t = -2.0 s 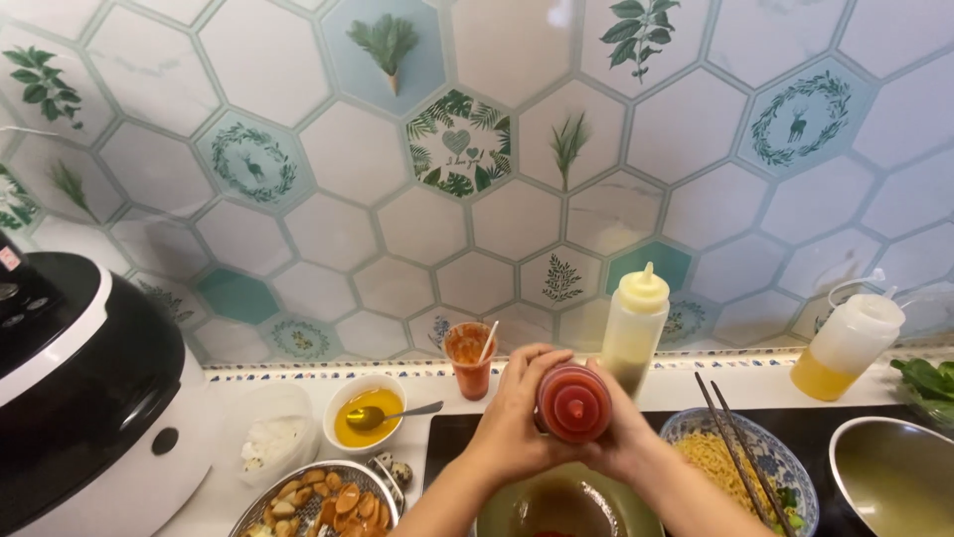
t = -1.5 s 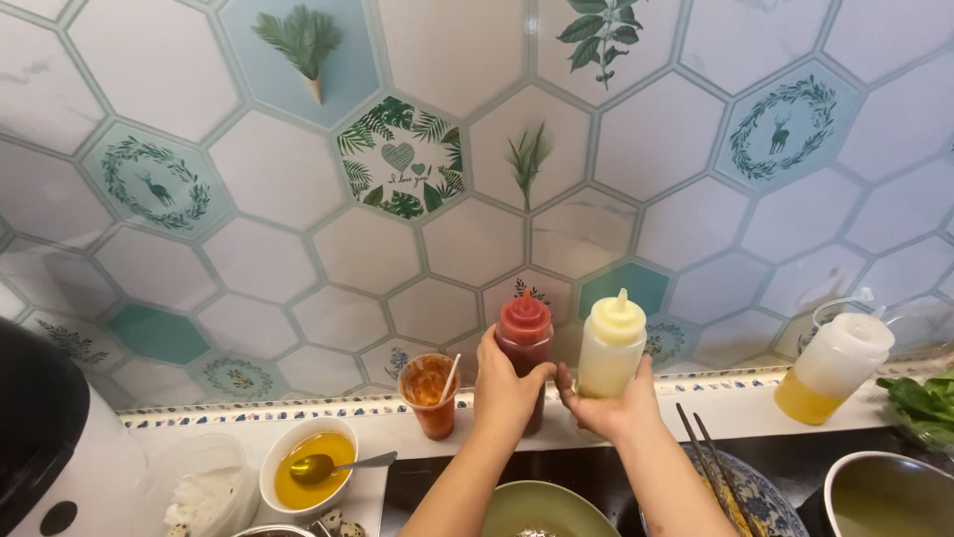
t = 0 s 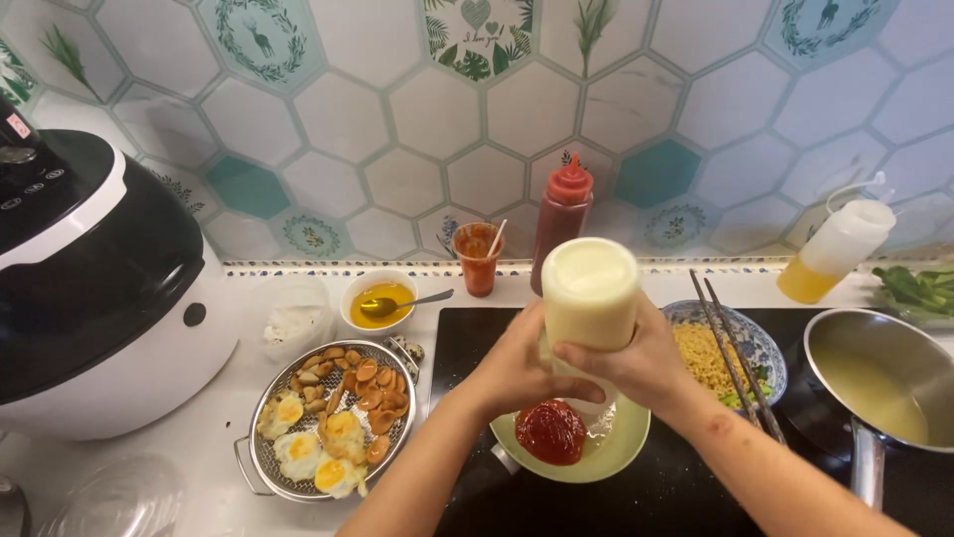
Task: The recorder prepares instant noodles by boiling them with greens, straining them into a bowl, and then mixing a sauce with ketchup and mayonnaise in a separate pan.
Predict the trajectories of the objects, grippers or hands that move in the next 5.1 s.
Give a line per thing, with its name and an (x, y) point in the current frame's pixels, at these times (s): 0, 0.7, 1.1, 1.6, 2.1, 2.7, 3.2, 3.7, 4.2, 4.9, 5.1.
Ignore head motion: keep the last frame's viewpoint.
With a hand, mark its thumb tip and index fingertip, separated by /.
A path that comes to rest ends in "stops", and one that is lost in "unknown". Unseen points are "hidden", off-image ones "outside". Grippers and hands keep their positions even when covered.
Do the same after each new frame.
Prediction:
pale yellow mayonnaise squeeze bottle: (589, 316) (739, 226) (773, 227) (642, 287) (609, 210) (632, 301) (609, 265) (592, 285) (586, 280) (589, 297) (594, 286)
left hand: (597, 401)/(573, 295) (575, 398)/(552, 301) (576, 396)/(555, 303) (624, 387)/(609, 303) (610, 375)/(582, 289) (568, 341)/(540, 284) (637, 360)/(592, 281) (600, 332)/(591, 302) (607, 354)/(586, 282) (593, 327)/(587, 305) (597, 339)/(581, 288)
right hand: (566, 338)/(580, 281) (673, 270)/(696, 234) (711, 272)/(719, 248) (604, 315)/(609, 281) (586, 312)/(563, 222) (608, 319)/(637, 266) (578, 301)/(589, 235) (574, 298)/(572, 262) (565, 320)/(562, 237) (576, 310)/(577, 280) (577, 303)/(582, 273)

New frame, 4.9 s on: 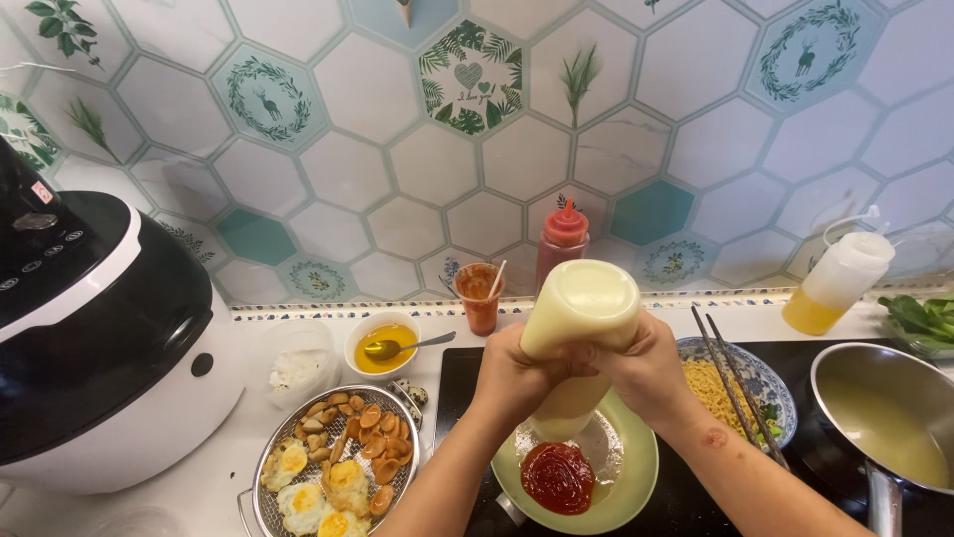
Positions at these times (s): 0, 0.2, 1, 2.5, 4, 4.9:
pale yellow mayonnaise squeeze bottle: (578, 343) (582, 333) (573, 336) (571, 347) (584, 344) (634, 329)
left hand: (590, 365)/(583, 343) (593, 377)/(576, 326) (584, 406)/(564, 339) (586, 391)/(570, 348) (597, 408)/(587, 358) (507, 473)/(494, 451)
right hand: (572, 348)/(572, 318) (572, 342)/(576, 311) (563, 375)/(562, 322) (558, 358)/(561, 329) (575, 379)/(569, 342) (680, 280)/(648, 286)

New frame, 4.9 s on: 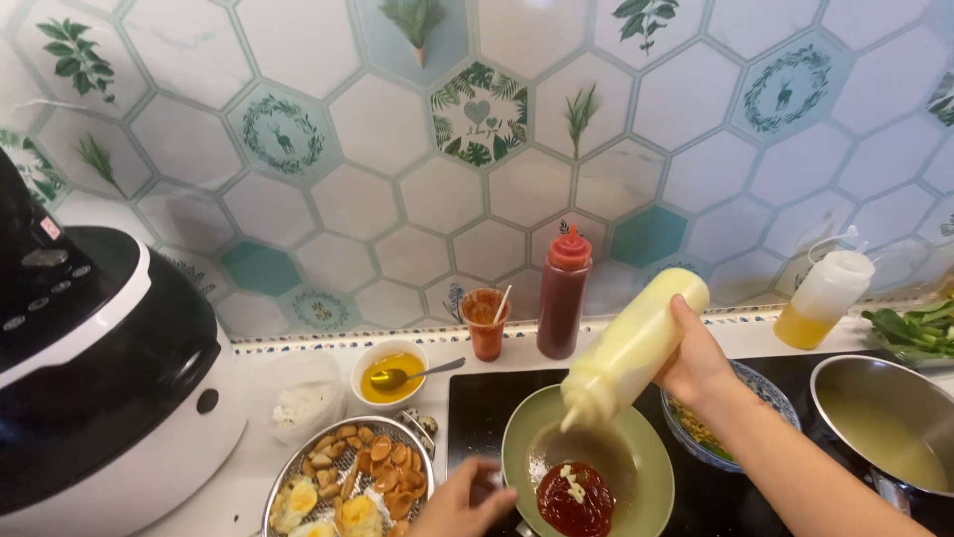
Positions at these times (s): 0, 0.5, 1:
pale yellow mayonnaise squeeze bottle: (634, 346) (629, 280) (627, 279)
right hand: (676, 298)/(645, 305) (635, 280)/(604, 290) (646, 289)/(626, 304)

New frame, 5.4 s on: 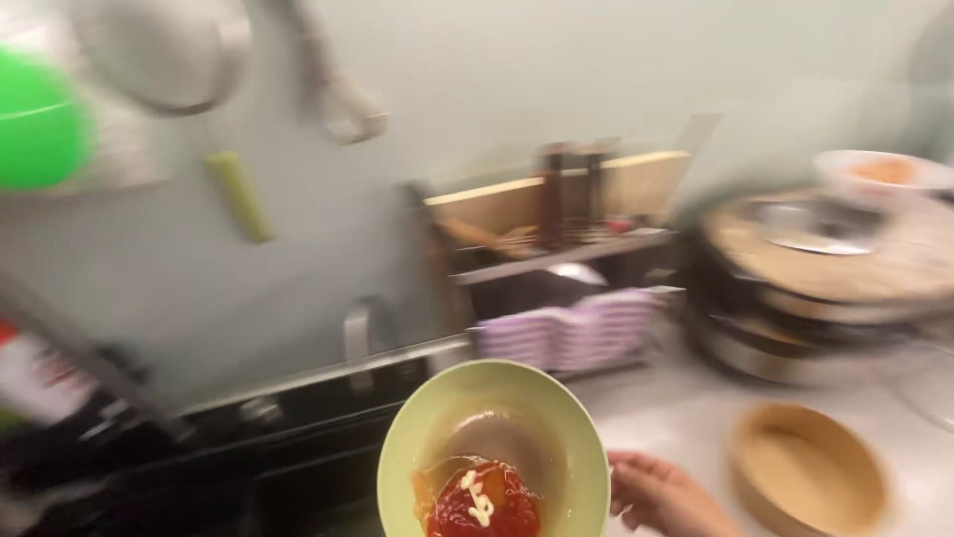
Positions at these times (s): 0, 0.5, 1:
light green frying pan: (493, 462) outside outside
right hand: (622, 469)/(602, 464) outside outside

